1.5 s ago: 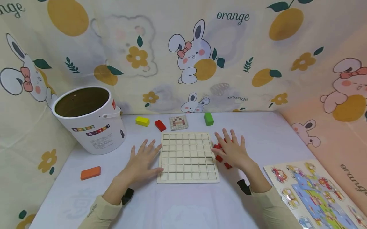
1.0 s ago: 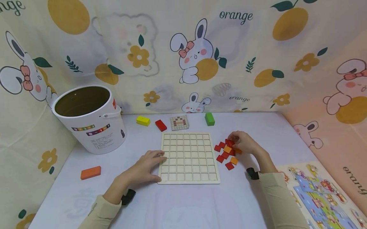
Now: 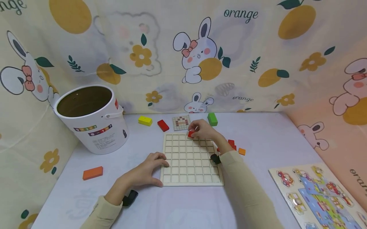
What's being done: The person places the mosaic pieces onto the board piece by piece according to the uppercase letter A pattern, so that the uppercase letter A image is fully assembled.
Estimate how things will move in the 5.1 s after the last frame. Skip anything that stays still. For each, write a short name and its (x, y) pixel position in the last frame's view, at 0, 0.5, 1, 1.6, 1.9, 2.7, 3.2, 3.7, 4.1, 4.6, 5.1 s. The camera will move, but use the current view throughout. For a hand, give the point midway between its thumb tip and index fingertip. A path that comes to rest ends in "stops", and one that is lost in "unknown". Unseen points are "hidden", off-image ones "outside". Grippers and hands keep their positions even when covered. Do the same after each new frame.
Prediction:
red square mosaic tile: (231, 142) (231, 142) (231, 142) (232, 142) (232, 141) (229, 141) (199, 137) (182, 140) stops
right hand: (194, 133) (191, 136) (205, 130) (231, 141) (232, 139) (230, 141) (202, 136) (184, 140) (185, 141) (200, 136) (232, 145)

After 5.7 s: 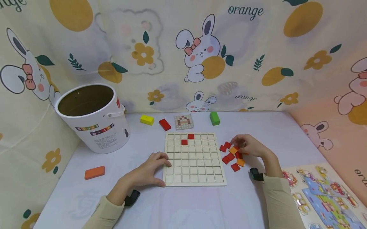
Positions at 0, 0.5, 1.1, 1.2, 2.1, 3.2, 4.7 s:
red square mosaic tile: (236, 147) (237, 145) (199, 142) stops
right hand: (236, 147) (235, 142) (201, 140) (201, 140) (204, 141) (201, 152) (229, 142)

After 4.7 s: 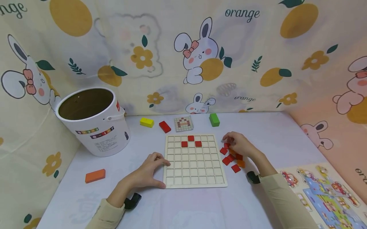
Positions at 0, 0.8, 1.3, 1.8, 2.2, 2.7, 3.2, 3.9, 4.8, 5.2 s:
red square mosaic tile: (227, 146) (216, 141) (180, 148) (177, 151) stops
red square mosaic tile: (224, 151) (224, 151) (224, 151) (224, 151) (224, 151) (224, 151) (224, 152) (195, 150) (178, 157) (178, 158)
right hand: (229, 143) (216, 143) (182, 146) (180, 149) (198, 144) (226, 149) (226, 152) (197, 149) (182, 154) (188, 164)

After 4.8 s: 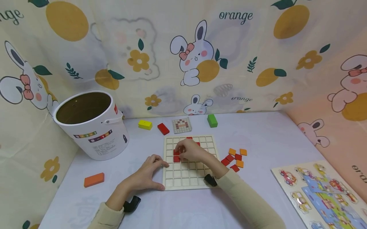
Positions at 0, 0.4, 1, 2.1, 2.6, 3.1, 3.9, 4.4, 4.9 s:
red square mosaic tile: (235, 168) (235, 168) (235, 168) (214, 165) (179, 160) (178, 166) stops
right hand: (180, 155) (187, 165) (237, 168) (215, 165) (182, 159) (181, 164) (205, 152) (240, 157) (238, 158)

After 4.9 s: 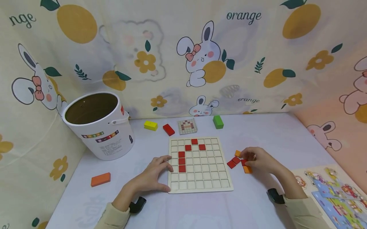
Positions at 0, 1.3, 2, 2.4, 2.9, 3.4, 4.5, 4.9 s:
red square mosaic tile: (244, 162) (249, 167) (223, 152) (210, 153) stops
red square mosaic tile: (236, 160) (236, 160) (236, 160) (236, 160) (236, 160) (236, 160) (213, 159) (212, 159)
right hand: (245, 160) (250, 168) (226, 150) (213, 151) (220, 151) (238, 159) (215, 156) (214, 158)

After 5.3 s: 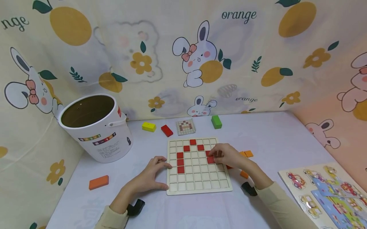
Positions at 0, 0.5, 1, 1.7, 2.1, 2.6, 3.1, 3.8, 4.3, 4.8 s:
red square mosaic tile: (229, 167) (229, 167) (230, 166) (213, 164) (212, 167) stops
orange square mosaic tile: (249, 153) (249, 153) (249, 153) (249, 153) (249, 153) (249, 153) (249, 153) (236, 147) (185, 161) (187, 163)
right hand: (215, 158) (232, 163) (232, 166) (218, 163) (215, 165) (227, 157) (249, 153) (237, 146) (193, 155) (188, 163)

